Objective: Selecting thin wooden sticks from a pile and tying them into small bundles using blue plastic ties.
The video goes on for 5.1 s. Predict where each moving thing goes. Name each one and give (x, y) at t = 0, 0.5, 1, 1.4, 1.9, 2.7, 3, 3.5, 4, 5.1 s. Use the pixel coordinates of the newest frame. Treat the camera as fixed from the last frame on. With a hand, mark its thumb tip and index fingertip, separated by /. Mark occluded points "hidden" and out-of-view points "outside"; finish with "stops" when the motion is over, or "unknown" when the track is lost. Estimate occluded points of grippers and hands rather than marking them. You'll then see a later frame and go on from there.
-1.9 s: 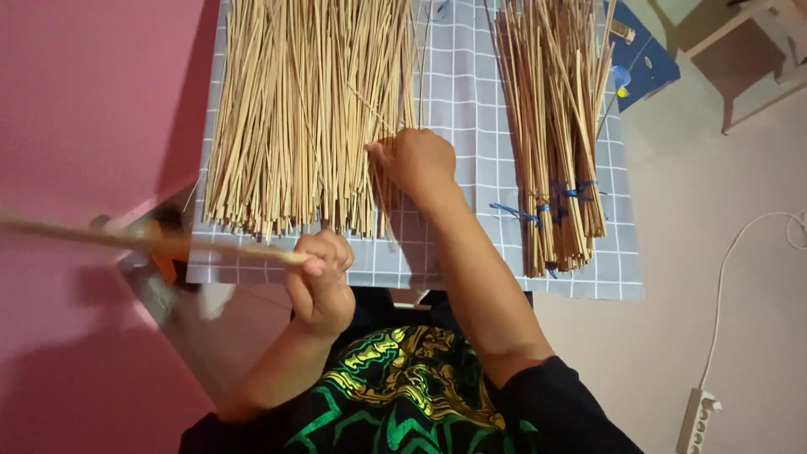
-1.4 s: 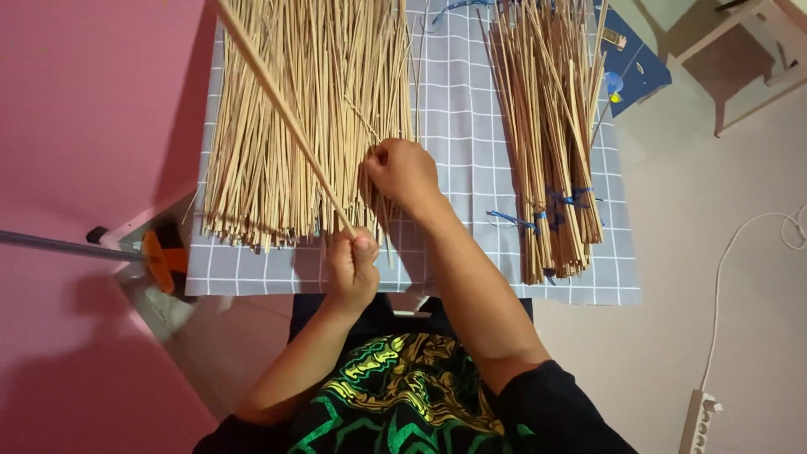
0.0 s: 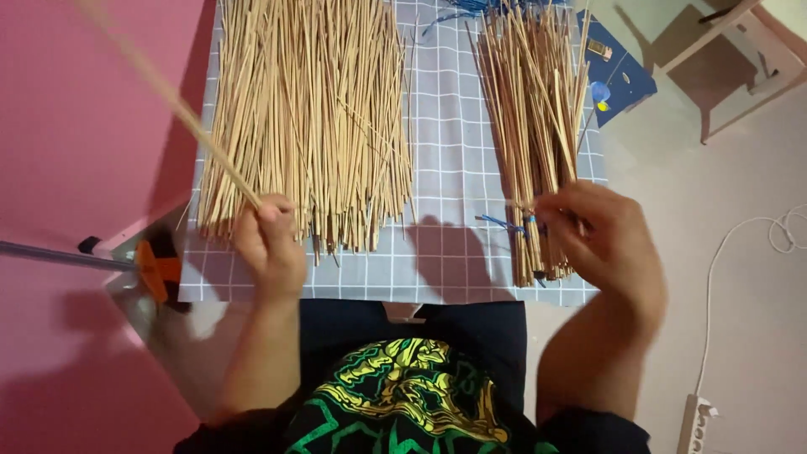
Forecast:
bunch of thin wooden sticks: (174, 101) (565, 194) (415, 123) (397, 105) (481, 131) (140, 150) (151, 121) (271, 102) (400, 88) (295, 97)
thin wooden stick: (467, 192) (564, 199) (630, 133) (493, 192) (465, 135) hidden hidden hidden hidden hidden
pair of thin wooden sticks: hidden hidden hidden hidden hidden hidden hidden (471, 104) (494, 108) (539, 145)
left hand: (273, 209)/(299, 213) (397, 266)/(377, 280) (385, 239)/(395, 237) (410, 212)/(404, 244) (423, 233)/(408, 254) (322, 225)/(330, 221) (328, 224)/(336, 221) (372, 217)/(381, 213) (449, 199)/(446, 186) (443, 181)/(447, 200)
right hand: (540, 216)/(531, 205) (548, 214)/(533, 202) (618, 132)/(628, 116) (495, 178)/(499, 167) (414, 214)/(418, 215) (353, 174)/(354, 143) (402, 167)/(404, 137) (467, 211)/(471, 185) (438, 224)/(439, 212) (447, 221)/(451, 213)

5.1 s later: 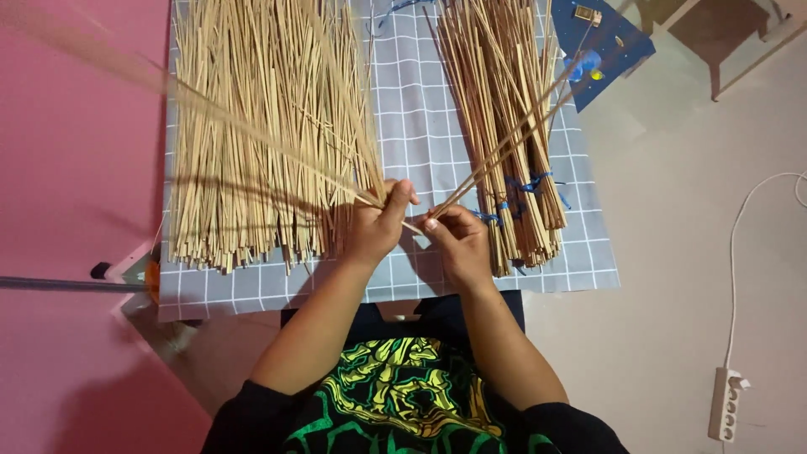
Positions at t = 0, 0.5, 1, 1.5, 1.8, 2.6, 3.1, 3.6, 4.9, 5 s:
bunch of thin wooden sticks: (240, 120) (381, 95) (322, 110) (399, 119) (259, 149) (66, 221) (85, 195) (309, 113) (360, 118) (408, 114)
pair of thin wooden sticks: (517, 132) (508, 109) (534, 111) hidden hidden hidden hidden hidden hidden hidden
thin wooden stick: hidden hidden hidden hidden hidden hidden (331, 149) (445, 112) hidden hidden
left hand: (411, 186)/(419, 204) (423, 196)/(421, 194) (388, 181)/(404, 186) (431, 214)/(420, 212) (340, 200)/(353, 223) (250, 237)/(261, 277) (269, 242)/(274, 277) (395, 212)/(388, 227) (370, 191)/(384, 184) (381, 203)/(386, 202)
right hand: (426, 224)/(430, 214) (424, 231)/(428, 222) (429, 224)/(431, 215) (408, 238)/(411, 228) (391, 230)/(388, 225) (290, 194)/(314, 208) (340, 177)/(347, 196) (409, 208)/(405, 204) (393, 222)/(390, 213) (406, 210)/(398, 203)

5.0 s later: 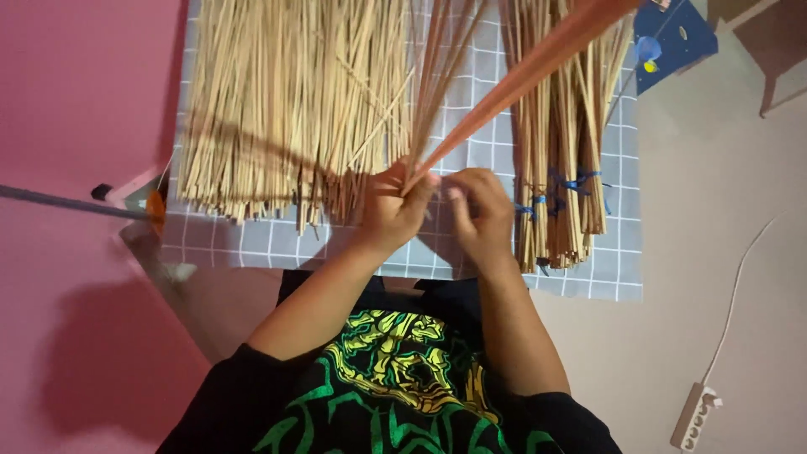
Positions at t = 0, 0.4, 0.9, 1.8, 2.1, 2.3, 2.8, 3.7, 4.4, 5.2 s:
bunch of thin wooden sticks: (485, 88) (333, 87) (89, 112) (321, 63) (544, 60) (492, 67) (513, 90) (330, 90) (153, 201) (279, 51)
thin wooden stick: hidden hidden hidden (467, 92) (582, 92) (601, 76) (591, 103) hidden hidden hidden
left hand: (433, 180)/(436, 180) (408, 171)/(403, 193) (298, 173)/(299, 219) (394, 184)/(376, 206) (460, 199)/(431, 204) (451, 197)/(442, 193) (454, 199)/(449, 208) (379, 193)/(374, 219) (361, 195)/(358, 230) (390, 192)/(392, 223)
right hand: (451, 191)/(445, 182) (459, 178)/(453, 167) (325, 105)/(354, 119) (418, 152)/(416, 136) (459, 184)/(462, 155) (460, 186)/(467, 151) (530, 148)/(529, 141) (419, 148)/(415, 142) (382, 94)/(378, 115) (455, 177)/(451, 168)

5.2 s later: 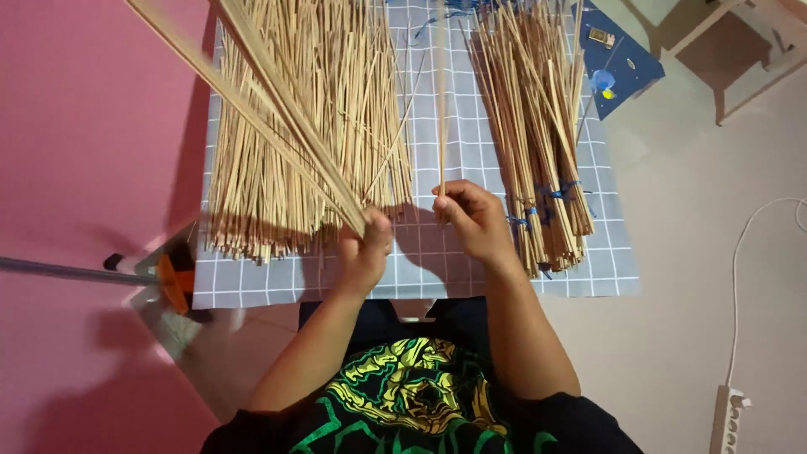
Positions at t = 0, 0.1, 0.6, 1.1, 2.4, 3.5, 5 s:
bunch of thin wooden sticks: (277, 113) (354, 102) (473, 108) (453, 109) (544, 113) (234, 135) (499, 92)
thin wooden stick: (441, 107) (462, 103) hidden hidden hidden hidden hidden
left hand: (381, 217)/(387, 247) (411, 210)/(408, 233) (454, 209)/(438, 217) (442, 203)/(440, 214) (459, 235)/(452, 227) (316, 210)/(324, 256) (451, 224)/(440, 227)
right hand: (437, 199)/(432, 192) (438, 205)/(436, 191) (435, 208)/(430, 209) (425, 223)/(427, 221) (432, 196)/(453, 224) (350, 155)/(364, 172) (442, 218)/(435, 212)

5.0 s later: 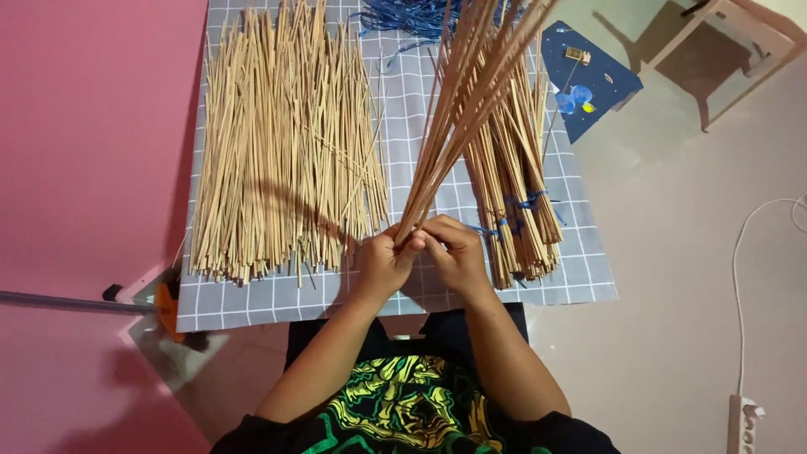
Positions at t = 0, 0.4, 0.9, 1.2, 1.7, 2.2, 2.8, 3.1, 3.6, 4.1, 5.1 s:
bunch of thin wooden sticks: (460, 113) (503, 133) (490, 131) (459, 118) (463, 125) (547, 127) (439, 128) (360, 138) (401, 95) (416, 106) (452, 182)
left hand: (426, 239)/(418, 243) (435, 256)/(423, 258) (429, 263)/(429, 252) (417, 261)/(427, 251) (427, 258)/(426, 255) (426, 255)/(419, 251) (414, 261)/(403, 272) (403, 240)/(389, 259) (391, 226)/(376, 248) (399, 227)/(379, 256) (394, 245)/(404, 233)
right hand: (415, 234)/(408, 228) (420, 242)/(414, 208) (405, 235)/(405, 252) (404, 237)/(401, 239) (405, 233)/(408, 239) (408, 220)/(416, 248) (375, 202)/(390, 237) (398, 211)/(379, 177) (410, 49)/(406, 39) outside (391, 261)/(390, 274)

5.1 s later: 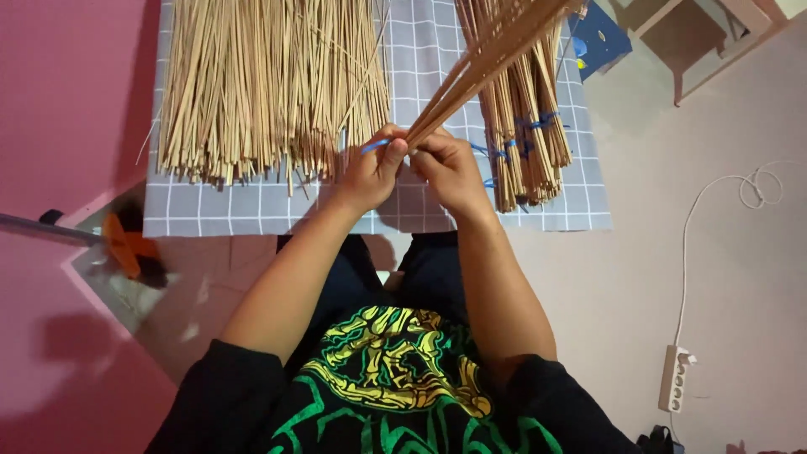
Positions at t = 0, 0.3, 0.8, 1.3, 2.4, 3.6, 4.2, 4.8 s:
bunch of thin wooden sticks: (479, 69) (468, 61) (477, 68) (480, 72) (440, 74) (512, 64) (523, 75) (611, 93)
blue plastic tie: (381, 145) (396, 138) (394, 141) hidden (374, 141) (390, 147) (392, 138) (397, 159)
left hand: (408, 141)/(414, 138) (400, 149)/(414, 122) (403, 149)/(413, 135) (400, 149)/(407, 168) (382, 144)/(400, 168) (400, 155)/(400, 171) (403, 154)/(411, 152) (404, 169)/(401, 189)
right hand: (406, 154)/(406, 165) (411, 152)/(410, 121) (424, 169)/(418, 160) (419, 154)/(416, 161) (484, 144)/(471, 129) (422, 159)/(419, 173) (425, 144)/(423, 144) (396, 116)/(365, 106)

